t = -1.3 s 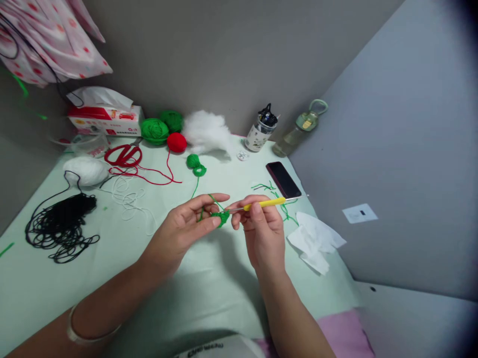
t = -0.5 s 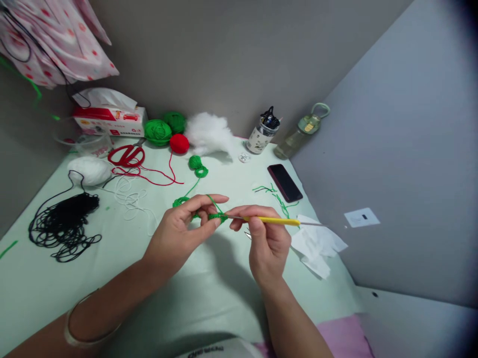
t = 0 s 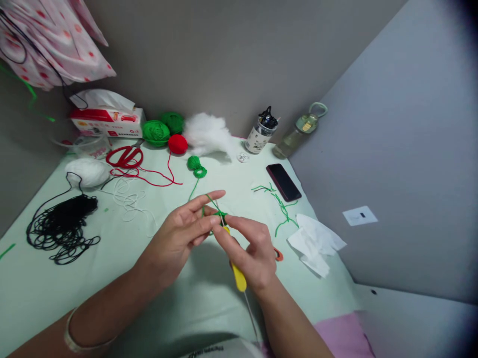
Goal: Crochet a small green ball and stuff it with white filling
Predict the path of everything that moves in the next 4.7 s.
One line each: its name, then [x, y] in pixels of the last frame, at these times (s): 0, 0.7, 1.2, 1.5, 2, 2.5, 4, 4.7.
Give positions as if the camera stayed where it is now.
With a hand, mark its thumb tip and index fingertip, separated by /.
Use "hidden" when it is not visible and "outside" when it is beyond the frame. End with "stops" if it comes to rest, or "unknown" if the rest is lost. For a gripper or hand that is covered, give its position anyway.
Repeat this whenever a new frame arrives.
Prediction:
yellow-handled crochet hook: [238, 271] [270, 218] [260, 205] [269, 209] [263, 208] [258, 212] [268, 214] [270, 214]
small green crochet piece: [221, 217] [222, 220] [217, 228] [222, 224] [215, 236] [227, 222] [219, 221] [223, 227]
left hand: [223, 213]/[225, 192] [227, 218]/[228, 193] [218, 226]/[231, 206] [228, 220]/[232, 195] [220, 234]/[237, 207] [231, 226]/[232, 200] [222, 214]/[221, 190] [228, 219]/[231, 200]
right hand: [227, 236]/[211, 228] [246, 214]/[235, 213] [255, 201]/[244, 208] [259, 206]/[248, 209] [254, 208]/[242, 215] [241, 211]/[233, 210] [251, 211]/[239, 211] [249, 212]/[240, 213]

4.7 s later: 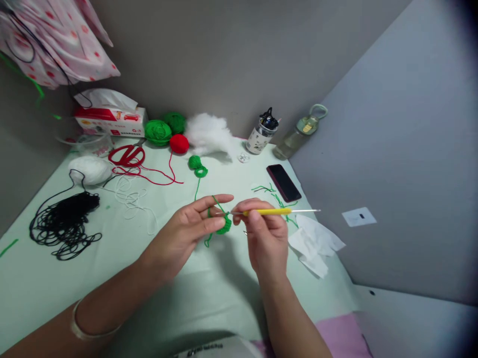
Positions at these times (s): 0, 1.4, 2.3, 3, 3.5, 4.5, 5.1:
yellow-handled crochet hook: [269, 212] [299, 196] [269, 218] [272, 209] [280, 228] [279, 229] [237, 262]
small green crochet piece: [223, 225] [291, 209] [238, 228] [224, 221] [219, 217] stops
right hand: [248, 210]/[240, 210] [296, 190]/[300, 192] [247, 214]/[241, 211] [259, 206]/[248, 212] [254, 222]/[241, 218] [253, 220]/[242, 215] [228, 230]/[216, 221]

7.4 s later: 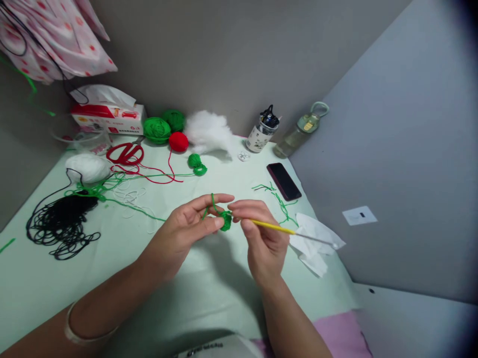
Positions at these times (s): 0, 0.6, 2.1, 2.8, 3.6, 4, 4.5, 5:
yellow-handled crochet hook: [272, 227] [276, 213] [270, 219] [280, 223] [281, 217] [277, 215] [282, 224] [293, 230]
right hand: [246, 217]/[236, 214] [257, 212]/[246, 214] [245, 215]/[236, 213] [255, 220]/[242, 218] [261, 213]/[250, 213] [256, 211]/[244, 212] [255, 220]/[242, 219] [260, 222]/[245, 219]

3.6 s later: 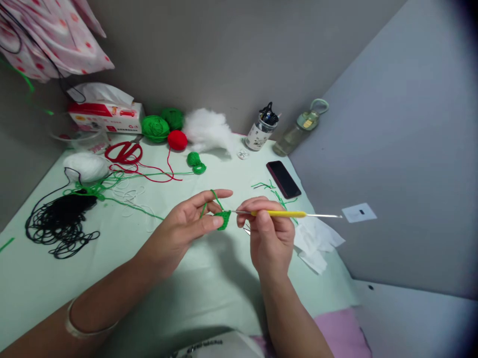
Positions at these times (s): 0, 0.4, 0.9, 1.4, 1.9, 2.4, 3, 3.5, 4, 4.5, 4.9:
yellow-handled crochet hook: [279, 214] [276, 212] [281, 221] [292, 227] [263, 242] [272, 208] [279, 223] [272, 251] [271, 223] [271, 214] [274, 207]
left hand: [227, 214]/[231, 192] [229, 217]/[233, 196] [222, 214]/[225, 193] [225, 212]/[229, 191] [226, 212]/[232, 195] [232, 223]/[237, 200] [221, 219]/[228, 195] [226, 216]/[231, 191] [227, 217]/[227, 186] [229, 224]/[235, 196] [227, 222]/[230, 195]
right hand: [259, 210]/[249, 210] [254, 208]/[242, 209] [254, 217]/[241, 216] [258, 220]/[244, 216] [237, 224]/[228, 215] [252, 207]/[241, 209] [251, 217]/[237, 219] [242, 228]/[230, 222] [246, 217]/[236, 216] [251, 213]/[239, 214] [258, 206]/[245, 209]

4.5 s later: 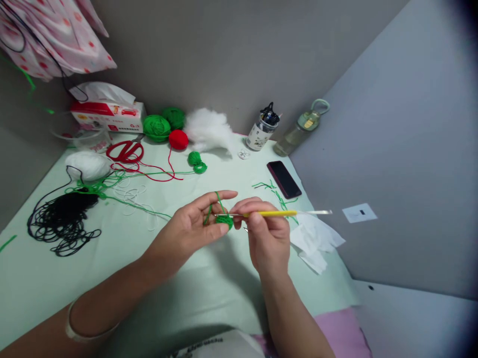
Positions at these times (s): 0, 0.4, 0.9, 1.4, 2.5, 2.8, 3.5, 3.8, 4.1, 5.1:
yellow-handled crochet hook: [272, 213] [275, 206] [248, 265] [271, 224] [276, 203] [279, 211] [269, 253] [279, 215] [275, 207] [278, 206]
left hand: [230, 223]/[236, 195] [228, 220]/[231, 194] [228, 215]/[224, 186] [231, 217]/[233, 193] [229, 220]/[232, 197] [225, 220]/[231, 196] [224, 211]/[231, 192] [228, 218]/[232, 197] [225, 221]/[237, 196] [228, 218]/[230, 194]
right hand: [252, 211]/[241, 213] [259, 205]/[246, 207] [231, 230]/[218, 222] [243, 216]/[232, 213] [260, 202]/[248, 209] [257, 211]/[245, 214] [238, 228]/[228, 219] [258, 212]/[247, 212] [258, 208]/[247, 212] [261, 207]/[247, 210]

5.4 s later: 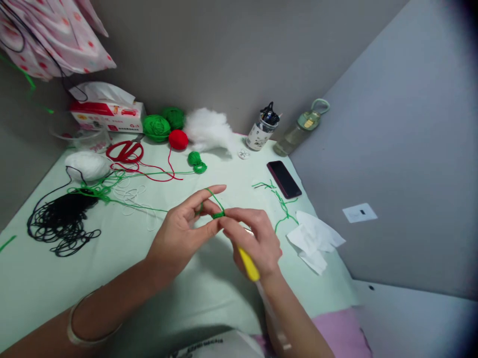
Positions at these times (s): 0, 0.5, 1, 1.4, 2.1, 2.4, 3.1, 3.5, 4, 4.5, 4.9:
yellow-handled crochet hook: [248, 263] [246, 217] [243, 218] [244, 219] [245, 222] [253, 230] [260, 239] [281, 224] [269, 212] [270, 211] [272, 206]
small green crochet piece: [219, 216] [210, 211] [208, 211] [208, 211] [207, 212] [213, 217] [220, 215] [215, 215] [224, 217] stops
black smartphone with red edge: [284, 179] [284, 179] [281, 177] [286, 166] [299, 148] stops
left hand: [227, 215]/[226, 189] [213, 193]/[212, 200] [211, 191]/[211, 196] [211, 191]/[211, 198] [210, 191]/[210, 198] [216, 197]/[215, 207] [227, 212]/[225, 187] [222, 207]/[230, 193] [229, 216]/[231, 191] [230, 222]/[235, 198] [230, 216]/[231, 194]
right hand: [230, 229]/[218, 222] [258, 179]/[258, 164] [276, 179]/[287, 169] [280, 167]/[300, 158] [273, 156]/[281, 148] [226, 228]/[216, 209] [231, 222]/[225, 210] [250, 216]/[243, 211] [246, 211]/[239, 209] [250, 210]/[241, 213] [255, 206]/[247, 209]

